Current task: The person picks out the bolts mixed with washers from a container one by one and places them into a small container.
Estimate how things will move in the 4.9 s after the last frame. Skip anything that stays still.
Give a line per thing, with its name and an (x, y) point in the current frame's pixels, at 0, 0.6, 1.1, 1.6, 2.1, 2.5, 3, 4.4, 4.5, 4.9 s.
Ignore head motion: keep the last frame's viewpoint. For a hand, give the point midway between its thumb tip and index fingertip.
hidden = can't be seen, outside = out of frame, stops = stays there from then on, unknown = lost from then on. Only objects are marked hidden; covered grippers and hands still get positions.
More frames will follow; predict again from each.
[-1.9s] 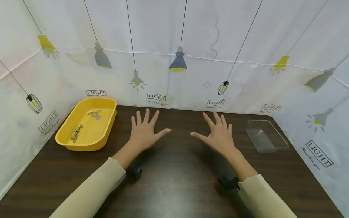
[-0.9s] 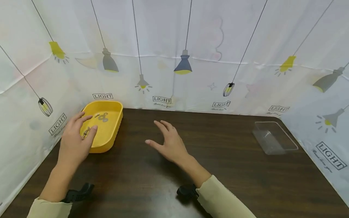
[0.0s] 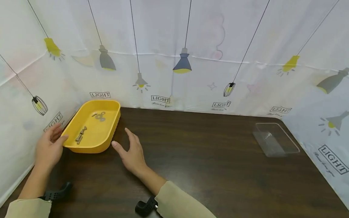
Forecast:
yellow plastic tray: (91, 126) (93, 126) (99, 127) (105, 127) (114, 129) (125, 130) (139, 130) (182, 129) (185, 129) (193, 128)
left hand: (71, 127) (74, 130) (80, 130) (84, 130) (94, 130) (106, 131) (123, 132) (167, 127) (169, 127) (175, 120)
right hand: (124, 134) (122, 130) (120, 130) (124, 132) (134, 132) (147, 132) (162, 133) (205, 132) (207, 132) (215, 130)

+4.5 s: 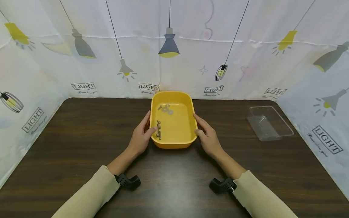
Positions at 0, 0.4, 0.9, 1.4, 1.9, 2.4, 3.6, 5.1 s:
yellow plastic tray: (173, 120) (182, 119) (186, 116) stops
left hand: (158, 117) (165, 110) (170, 107) stops
right hand: (198, 121) (206, 118) (210, 115) (210, 116) (209, 118) (208, 119) (189, 99) (173, 128)

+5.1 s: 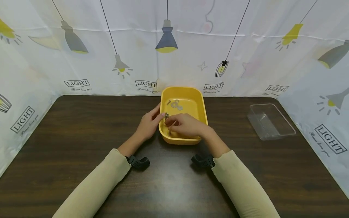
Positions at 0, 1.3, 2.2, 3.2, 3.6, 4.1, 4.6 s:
small silver bolt: hidden (177, 130) (176, 130) (179, 127) (178, 127) (183, 121) (190, 114)
right hand: (171, 127) (179, 130) (181, 131) (182, 130) (183, 129) (186, 123) (194, 116)

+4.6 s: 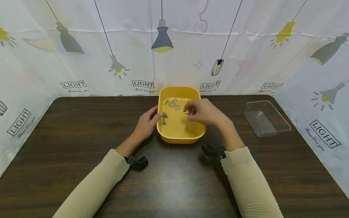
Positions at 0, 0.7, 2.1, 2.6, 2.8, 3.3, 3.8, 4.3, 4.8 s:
small silver bolt: (187, 113) (197, 109) (201, 110) (201, 109) (201, 109) (204, 109) (208, 111) (208, 114) (208, 115)
right hand: (191, 115) (200, 111) (204, 110) (205, 109) (205, 109) (208, 110) (213, 111) (212, 113) (212, 114)

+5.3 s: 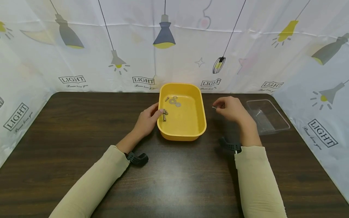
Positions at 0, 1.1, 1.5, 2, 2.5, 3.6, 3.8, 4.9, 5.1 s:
small silver bolt: (214, 108) (252, 109) (245, 110) (246, 113) (246, 114) hidden hidden (246, 116) (246, 116)
right hand: (219, 108) (257, 109) (251, 109) (251, 112) (252, 112) (215, 99) (213, 96) (177, 103) (174, 107)

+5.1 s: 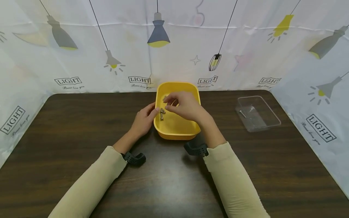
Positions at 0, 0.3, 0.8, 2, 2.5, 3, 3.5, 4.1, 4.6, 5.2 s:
small silver bolt: (161, 117) (161, 117) (161, 117) (167, 118) (166, 119) (165, 120) (166, 120) (165, 121) (165, 120) (162, 124)
right hand: (170, 106) (169, 112) (167, 119) (172, 118) (170, 120) (170, 121) (170, 121) (169, 121) (170, 121) (167, 125)

